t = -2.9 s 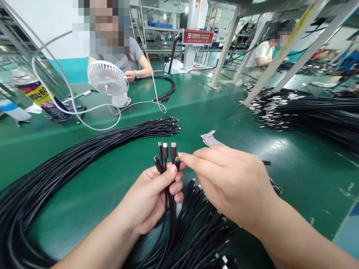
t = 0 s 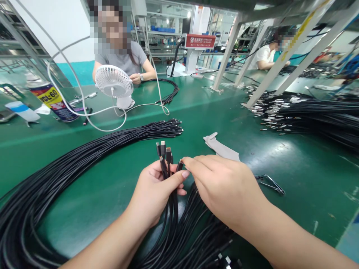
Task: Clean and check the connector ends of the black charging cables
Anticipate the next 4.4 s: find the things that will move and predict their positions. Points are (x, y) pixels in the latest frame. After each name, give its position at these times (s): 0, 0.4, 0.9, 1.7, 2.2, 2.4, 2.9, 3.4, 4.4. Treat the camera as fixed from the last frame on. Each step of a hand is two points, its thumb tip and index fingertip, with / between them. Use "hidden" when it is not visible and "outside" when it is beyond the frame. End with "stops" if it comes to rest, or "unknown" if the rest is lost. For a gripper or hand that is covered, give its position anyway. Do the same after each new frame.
thin black scraping tool: hidden hidden hidden (198, 162) (206, 156) (198, 161) (204, 159) (202, 153) (203, 160)
right hand: (197, 167)/(185, 166) (197, 167)/(184, 161) (198, 165)/(184, 158) (192, 165)/(183, 168) (191, 156)/(190, 162) (184, 161)/(186, 171) (188, 159)/(185, 166) (193, 156)/(196, 165) (192, 159)/(186, 165)

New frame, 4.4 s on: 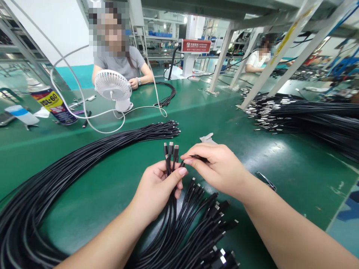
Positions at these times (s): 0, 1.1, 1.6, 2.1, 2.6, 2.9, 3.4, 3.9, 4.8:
small bunch of black charging cables: (171, 180) (172, 180) (173, 179) (173, 180) (172, 180) (172, 179) (173, 179) (179, 184) (177, 181)
thin black scraping tool: (199, 158) (199, 156) (211, 144) (202, 155) (201, 158) (201, 155) (208, 150) (204, 151) (199, 156)
left hand: (189, 166)/(182, 171) (188, 166)/(187, 174) (187, 165)/(190, 172) (185, 161)/(188, 172) (187, 163)/(190, 174) (187, 163)/(190, 173) (181, 160)/(187, 160) (195, 171)/(197, 185) (189, 165)/(197, 172)
right hand: (188, 158)/(183, 163) (183, 159)/(184, 166) (196, 143)/(195, 143) (188, 153)/(186, 160) (188, 158)/(185, 166) (188, 155)/(184, 161) (190, 148)/(193, 158) (188, 149)/(189, 154) (183, 159)/(190, 169)

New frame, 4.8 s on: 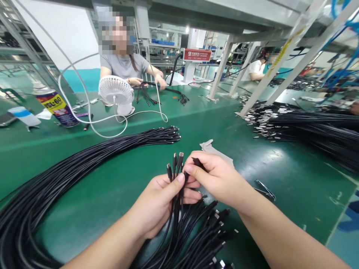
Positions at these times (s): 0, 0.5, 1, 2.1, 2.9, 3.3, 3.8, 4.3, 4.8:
thin black scraping tool: (199, 164) (193, 163) hidden hidden (198, 170) (204, 162) (206, 164) (204, 159) (202, 164)
left hand: (189, 173)/(196, 180) (182, 172)/(190, 185) (183, 173)/(188, 191) (184, 171)/(187, 183) (189, 173)/(185, 190) (188, 172)/(191, 184) stops
right hand: (183, 166)/(190, 176) (198, 163)/(192, 172) (199, 174)/(186, 173) (199, 171)/(183, 166) (182, 172)/(182, 174) (192, 160)/(189, 168) (194, 164)/(191, 173) (194, 158)/(195, 166) (189, 167)/(188, 175)

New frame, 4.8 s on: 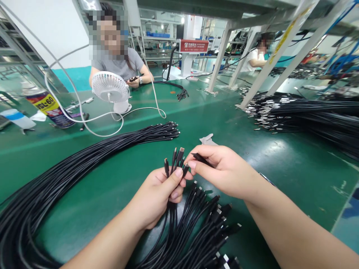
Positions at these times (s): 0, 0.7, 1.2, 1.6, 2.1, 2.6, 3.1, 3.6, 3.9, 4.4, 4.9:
thin black scraping tool: (202, 159) (203, 160) (207, 152) (205, 163) (204, 163) (189, 164) hidden hidden hidden hidden (192, 162)
left hand: (188, 168)/(192, 179) (189, 169)/(189, 180) (189, 169)/(192, 182) (189, 171)/(191, 188) (193, 174)/(196, 186) (184, 167)/(190, 183) (185, 166)/(189, 180) (184, 166)/(188, 177) (184, 166)/(190, 173) (184, 165)/(191, 172) (182, 163)/(188, 169)
right hand: (189, 163)/(188, 172) (191, 166)/(189, 172) (193, 156)/(190, 160) (187, 169)/(185, 172) (186, 160)/(192, 174) (196, 166)/(186, 168) (197, 168)/(184, 163) (198, 167)/(184, 160) (198, 166)/(183, 158) (200, 168)/(183, 158) (197, 164)/(185, 165)

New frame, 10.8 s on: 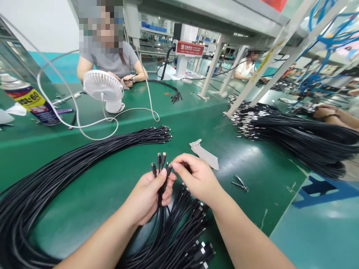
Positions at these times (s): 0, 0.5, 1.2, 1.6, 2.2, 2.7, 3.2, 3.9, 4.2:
small bunch of black charging cables: (160, 185) (163, 186) (159, 185) (163, 188) (169, 192) (170, 191) (167, 190) (165, 187) (165, 188)
thin black scraping tool: (187, 167) (190, 161) (193, 168) (195, 167) (193, 166) (195, 168) (191, 170) hidden hidden
left hand: (172, 168)/(176, 179) (176, 171)/(178, 181) (175, 173)/(169, 177) (174, 172)/(175, 169) (183, 181)/(186, 187) (182, 176)/(188, 180) (176, 172)/(180, 184) (174, 171)/(178, 182) (174, 172)/(178, 182)
right hand: (174, 163)/(172, 169) (184, 159)/(182, 166) (178, 163)/(177, 168) (181, 163)/(184, 172) (178, 161)/(177, 166) (177, 166)/(177, 172) (173, 172)/(172, 170) (183, 170)/(173, 169) (182, 169)/(174, 170)

